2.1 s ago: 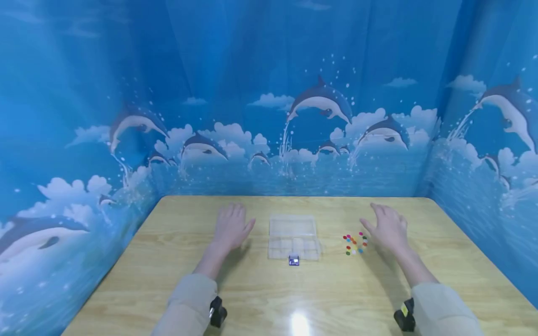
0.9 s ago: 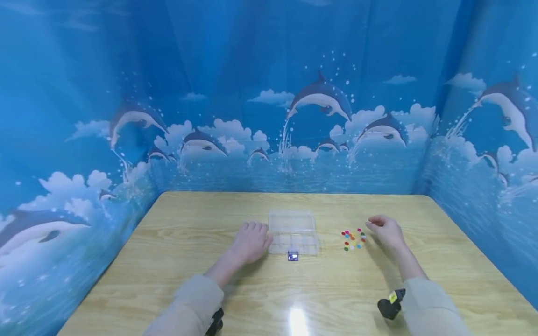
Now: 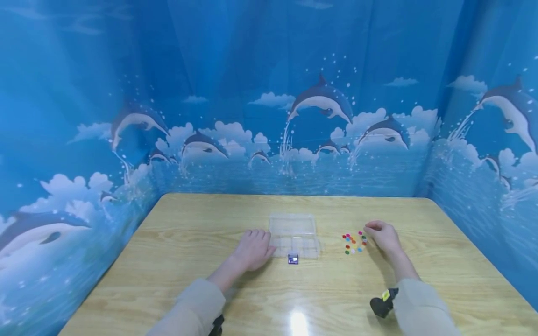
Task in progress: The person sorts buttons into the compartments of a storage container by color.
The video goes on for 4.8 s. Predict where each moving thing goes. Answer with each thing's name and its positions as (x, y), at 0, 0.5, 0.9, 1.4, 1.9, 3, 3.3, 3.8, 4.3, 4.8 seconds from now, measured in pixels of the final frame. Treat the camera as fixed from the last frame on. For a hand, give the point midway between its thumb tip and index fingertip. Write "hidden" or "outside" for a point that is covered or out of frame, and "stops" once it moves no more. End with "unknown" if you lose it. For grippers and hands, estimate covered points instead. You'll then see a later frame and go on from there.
pink button: (360, 232) (360, 232) (360, 235) (360, 235) (360, 236) (362, 229) (360, 223) (348, 216) (330, 215) (316, 217)
right hand: (366, 227) (363, 231) (361, 232) (362, 234) (363, 236) (364, 229) (361, 224) (349, 216) (330, 214) (317, 217)

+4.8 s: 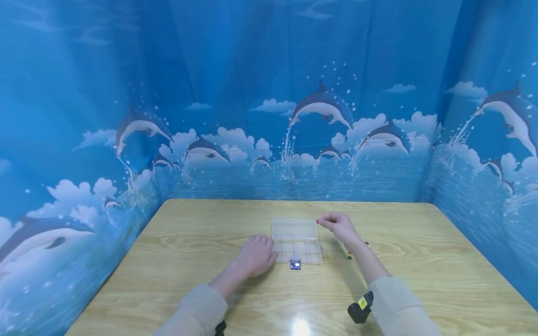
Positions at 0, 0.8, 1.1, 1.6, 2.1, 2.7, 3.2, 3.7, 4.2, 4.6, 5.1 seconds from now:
pink button: (318, 221) (297, 226) (290, 228) (283, 231) (280, 234) (280, 246) stops
right hand: (318, 222) (298, 227) (291, 229) (283, 232) (280, 235) (279, 237) (291, 231) (310, 228) (327, 225) (340, 226) (349, 228)

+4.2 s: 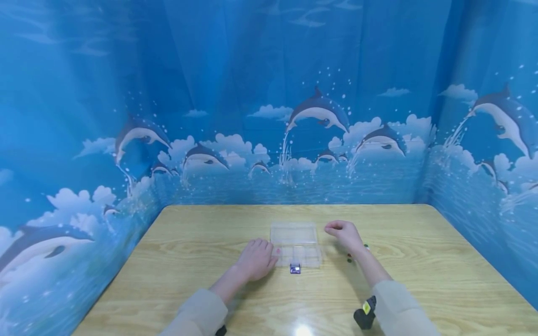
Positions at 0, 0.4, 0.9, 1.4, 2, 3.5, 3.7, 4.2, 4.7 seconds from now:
pink button: (349, 243) (349, 243) (349, 243) (349, 243) (349, 243) (349, 244) (350, 244) (350, 239) (348, 232)
right hand: (326, 228) (339, 229) (348, 231) (352, 234) (352, 239) (352, 245) (352, 244) (352, 239) (348, 232)

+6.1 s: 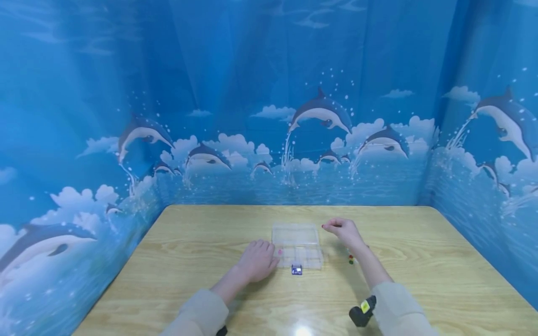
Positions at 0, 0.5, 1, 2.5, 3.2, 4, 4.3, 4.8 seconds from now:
pink button: (323, 226) (311, 228) (302, 229) (282, 237) (279, 240) (280, 255) stops
right hand: (324, 227) (312, 228) (303, 230) (282, 237) (279, 240) (292, 235) (302, 232) (318, 229)

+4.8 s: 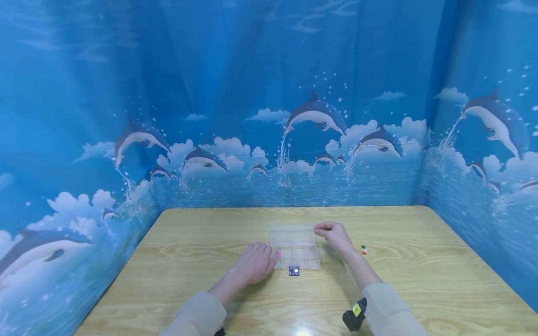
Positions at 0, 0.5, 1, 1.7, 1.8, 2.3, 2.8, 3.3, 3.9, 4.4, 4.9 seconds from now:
right hand: (315, 230) (331, 228) (344, 228) (363, 232) (365, 233) (366, 239) (365, 242) (364, 246) (365, 250) (365, 247) (366, 242)

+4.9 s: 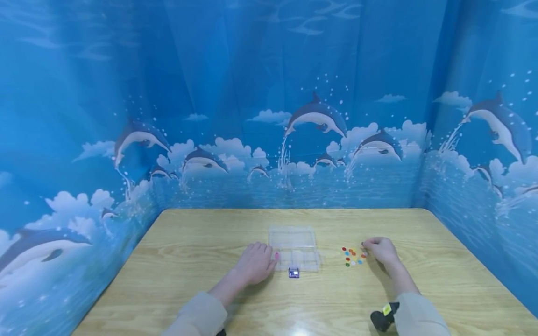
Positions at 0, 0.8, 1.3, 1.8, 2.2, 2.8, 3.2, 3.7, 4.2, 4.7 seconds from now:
dark green button: (363, 244) (352, 234) (343, 231) (331, 229) (321, 230) (307, 233) (297, 233) (291, 238) (288, 242) (286, 253)
right hand: (366, 244) (353, 234) (344, 232) (333, 229) (323, 231) (307, 233) (298, 233) (291, 239) (288, 242) (292, 238)

